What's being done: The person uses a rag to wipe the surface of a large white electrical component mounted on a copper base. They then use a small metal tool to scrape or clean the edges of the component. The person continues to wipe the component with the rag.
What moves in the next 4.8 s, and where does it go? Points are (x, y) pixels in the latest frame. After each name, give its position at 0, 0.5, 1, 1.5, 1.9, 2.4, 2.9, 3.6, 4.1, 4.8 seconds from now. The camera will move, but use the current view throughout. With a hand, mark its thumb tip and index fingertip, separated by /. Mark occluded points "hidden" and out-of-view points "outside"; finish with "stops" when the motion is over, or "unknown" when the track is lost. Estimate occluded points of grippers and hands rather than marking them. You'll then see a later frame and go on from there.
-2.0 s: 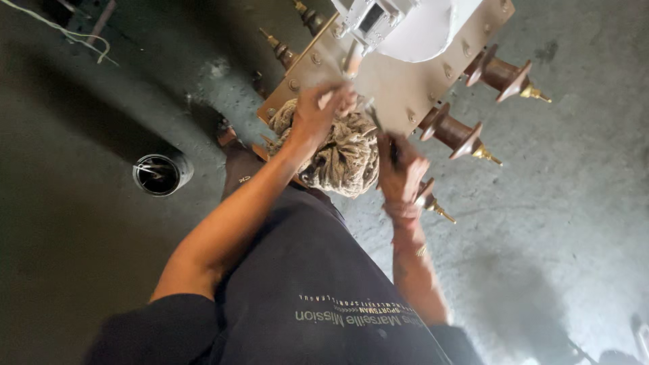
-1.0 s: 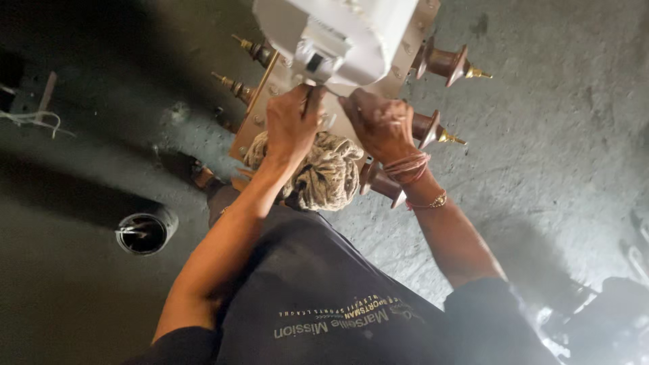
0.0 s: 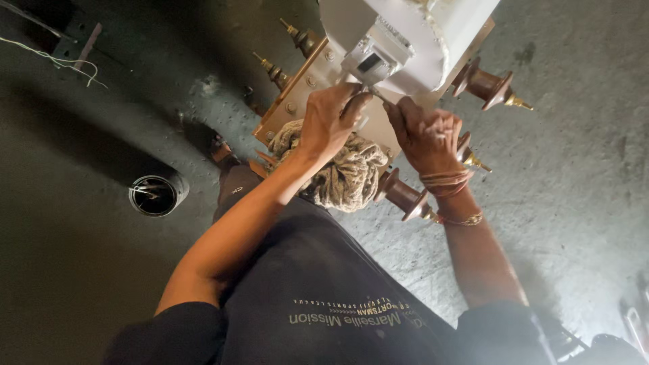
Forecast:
left hand: (366, 98)/(367, 93) (325, 75)/(323, 53) (353, 80)/(354, 63) (357, 112)/(364, 94) (338, 82)/(317, 31) (362, 94)/(360, 86) stops
right hand: (390, 110)/(405, 123) (377, 98)/(392, 112) (379, 99)/(391, 116) (383, 101)/(389, 111) (379, 103)/(387, 107) (374, 95)/(371, 105) (388, 103)/(403, 116) (397, 103)/(411, 117) (381, 100)/(406, 112) (377, 96)/(404, 111)

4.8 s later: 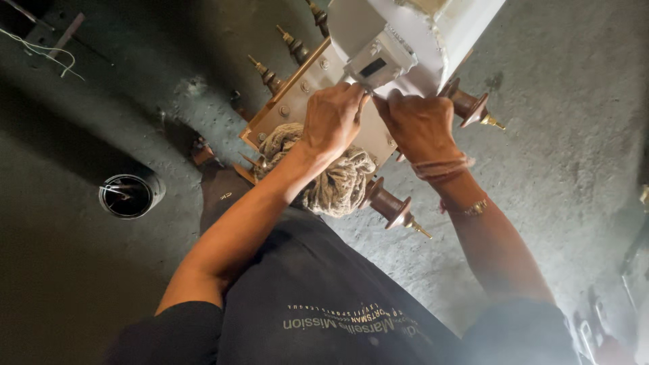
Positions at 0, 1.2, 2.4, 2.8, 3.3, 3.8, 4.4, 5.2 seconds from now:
small metal wrench: (372, 94) (340, 104) (329, 84) (328, 78) (312, 75) (333, 82) (332, 89) (331, 98)
left hand: (363, 94)/(361, 95) (339, 77)/(341, 69) (352, 56)/(351, 53) (352, 62)/(348, 56) (349, 62)/(344, 58) (348, 62)/(341, 57) (355, 64)/(354, 58) (351, 61)/(345, 56)
right hand: (374, 102)/(398, 117) (342, 101)/(338, 109) (333, 86)/(319, 108) (331, 74)/(327, 86) (318, 81)/(296, 86) (327, 74)/(344, 87) (319, 88)/(338, 105) (325, 80)/(329, 105)

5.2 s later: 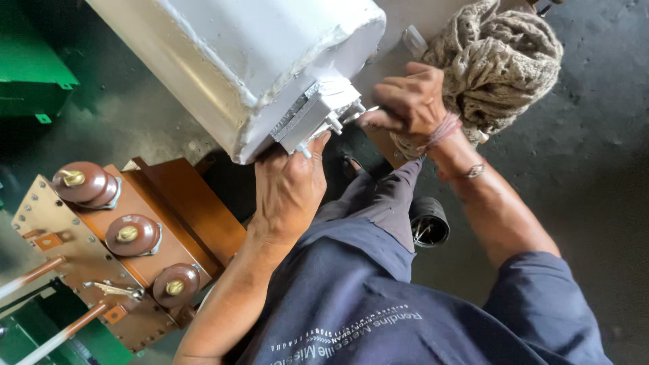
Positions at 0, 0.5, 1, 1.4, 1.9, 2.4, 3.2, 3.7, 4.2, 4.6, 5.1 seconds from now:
small metal wrench: (369, 111) (344, 124) (349, 114) (348, 122) (353, 118) (360, 114) (371, 107) hidden hidden hidden hidden
right hand: (346, 127)/(377, 106) (336, 130)/(346, 100) (340, 124)/(358, 90) (358, 125)/(359, 138) (350, 120)/(361, 101) (341, 124)/(358, 117) (355, 127)/(396, 97) (362, 103)/(368, 105) (358, 109)/(361, 102) (343, 119)/(330, 127) (352, 113)/(356, 96)

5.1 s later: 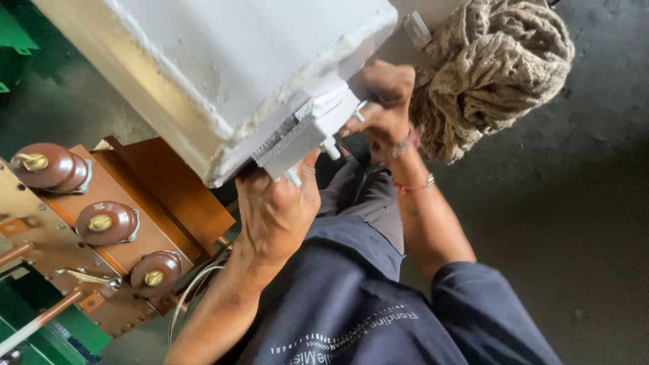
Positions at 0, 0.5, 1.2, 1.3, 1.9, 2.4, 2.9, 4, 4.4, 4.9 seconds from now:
small metal wrench: hidden (428, 95) (367, 104) (384, 94) (492, 104) (367, 123) (406, 94) (321, 135) (448, 64) (491, 76)
left hand: (316, 146)/(308, 149) (353, 154)/(335, 165) (341, 153)/(332, 149) (346, 186)/(329, 180) (331, 149)/(279, 109) (294, 154)/(289, 134) (312, 142)/(291, 134) (294, 149)/(278, 131) (295, 142)/(284, 125) (291, 148)/(279, 140)
right hand: (350, 119)/(353, 96) (416, 108)/(445, 100) (401, 69)/(394, 75) (404, 55)/(413, 51) (470, 138)/(550, 110) (355, 153)/(453, 87) (393, 132)/(506, 68) (315, 171)/(384, 95) (456, 48)/(503, 2) (441, 133)/(562, 76)

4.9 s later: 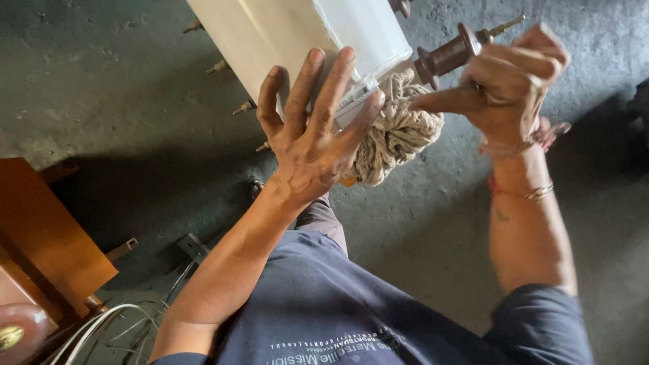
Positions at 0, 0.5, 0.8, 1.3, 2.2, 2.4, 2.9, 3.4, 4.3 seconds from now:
small metal wrench: (446, 91) (406, 94) (415, 89) (431, 95) (402, 91) (403, 102) (417, 87) (413, 82) (398, 92)
right hand: (424, 117)/(471, 96) (384, 93)/(439, 65) (416, 91)/(460, 72) (423, 112)/(459, 88) (416, 96)/(462, 68) (401, 83)/(418, 88) (396, 110)/(457, 77) (423, 114)/(473, 80) (401, 114)/(451, 66)

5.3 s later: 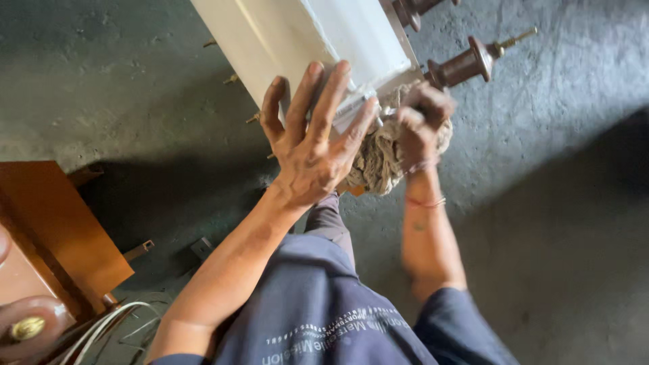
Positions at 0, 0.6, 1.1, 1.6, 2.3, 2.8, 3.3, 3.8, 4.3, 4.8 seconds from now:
small metal wrench: (390, 113) (386, 106) (414, 89) (396, 137) (375, 125) (361, 129) (353, 148) (394, 127) (379, 123) (420, 122)
left hand: (352, 115)/(373, 96) (358, 116)/(372, 95) (357, 125)/(370, 106) (343, 130)/(348, 119) (344, 129)/(348, 120) (329, 128)/(346, 116) (342, 137)/(347, 117) (348, 132)/(347, 118) (344, 134)/(346, 121) (344, 167)/(335, 154)
right hand: (399, 100)/(412, 108) (375, 127)/(404, 75) (424, 114)/(464, 72) (383, 148)/(407, 148) (381, 153)/(424, 117) (375, 129)/(390, 140) (365, 159)/(350, 172) (384, 140)/(448, 123) (372, 151)/(421, 113) (407, 137)/(454, 129)

